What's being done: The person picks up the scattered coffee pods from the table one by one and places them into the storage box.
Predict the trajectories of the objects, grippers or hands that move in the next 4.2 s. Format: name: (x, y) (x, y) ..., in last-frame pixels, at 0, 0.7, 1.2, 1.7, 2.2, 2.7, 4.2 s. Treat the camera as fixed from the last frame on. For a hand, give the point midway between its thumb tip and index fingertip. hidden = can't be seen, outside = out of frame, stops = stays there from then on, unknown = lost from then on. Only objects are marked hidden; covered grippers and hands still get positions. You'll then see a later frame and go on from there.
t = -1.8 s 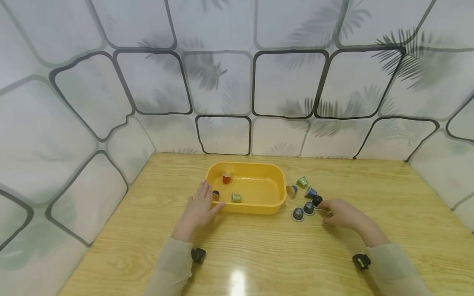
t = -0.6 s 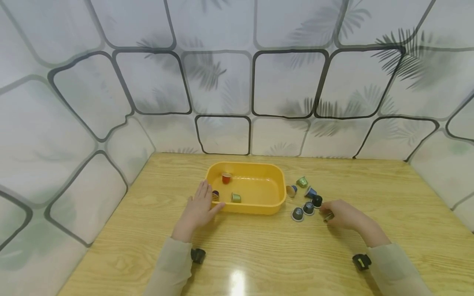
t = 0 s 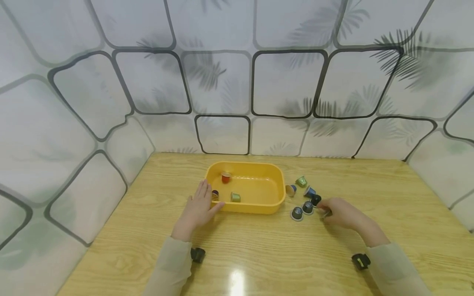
green coffee pod: (326, 212) (315, 192) (306, 189) (285, 185) (273, 182) (258, 180) (233, 184)
right hand: (319, 214) (313, 191) (302, 189) (282, 185) (268, 182) (254, 182) (229, 185)

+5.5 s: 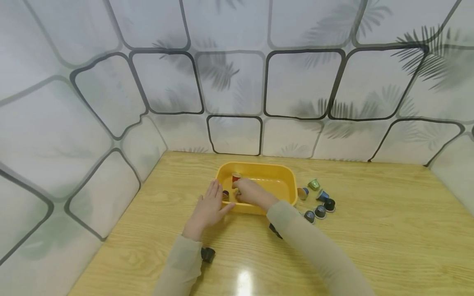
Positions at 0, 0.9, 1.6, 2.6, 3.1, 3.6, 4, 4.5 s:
right hand: (235, 192) (235, 192) (235, 191) (246, 187) (258, 189) (266, 189) (273, 189) (281, 188)

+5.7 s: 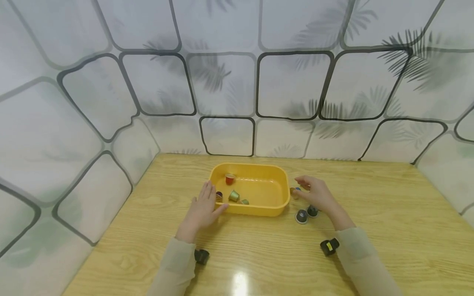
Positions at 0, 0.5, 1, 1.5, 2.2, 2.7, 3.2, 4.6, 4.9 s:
right hand: (294, 185) (295, 186) (300, 188) (309, 192) (316, 198) (316, 200) (319, 205) (321, 200) (320, 197)

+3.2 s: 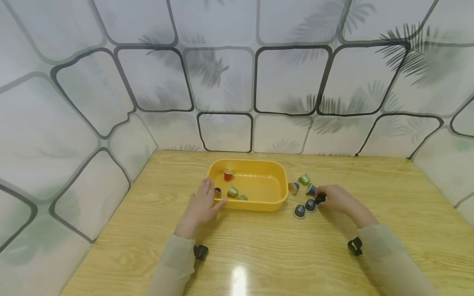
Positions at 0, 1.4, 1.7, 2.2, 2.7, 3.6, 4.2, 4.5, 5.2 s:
black coffee pod: (320, 198) (323, 194) (322, 192) (318, 190) (308, 185) (282, 181) (266, 183) (261, 188) (259, 195)
right hand: (317, 200) (319, 195) (317, 192) (315, 190) (304, 186) (278, 183) (263, 185) (259, 191) (257, 197)

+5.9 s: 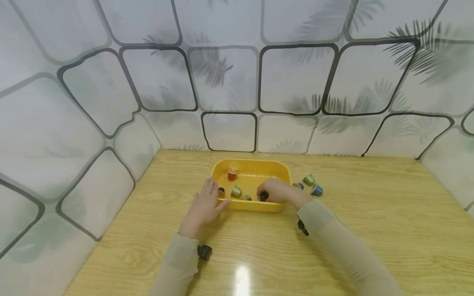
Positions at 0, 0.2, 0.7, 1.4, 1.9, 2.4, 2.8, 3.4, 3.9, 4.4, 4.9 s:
dark blue coffee pod: (315, 207) (315, 207) (315, 207) (315, 207) (315, 207) (315, 207) (315, 207) (315, 206) (315, 205) (315, 205) (313, 197)
right hand: (261, 198) (261, 198) (259, 190) (272, 184) (289, 185) (305, 191) (308, 194) (311, 199) (313, 204) (312, 205) (310, 196)

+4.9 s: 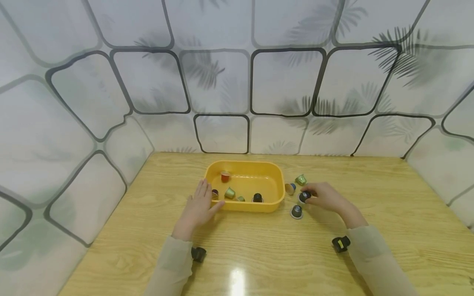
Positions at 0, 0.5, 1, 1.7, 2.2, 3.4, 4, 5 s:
dark blue coffee pod: (304, 197) (303, 190) (292, 185) (274, 179) (259, 176) (224, 181) (220, 183) (222, 187)
right hand: (302, 196) (301, 189) (290, 185) (272, 179) (257, 178) (222, 182) (218, 184) (221, 189)

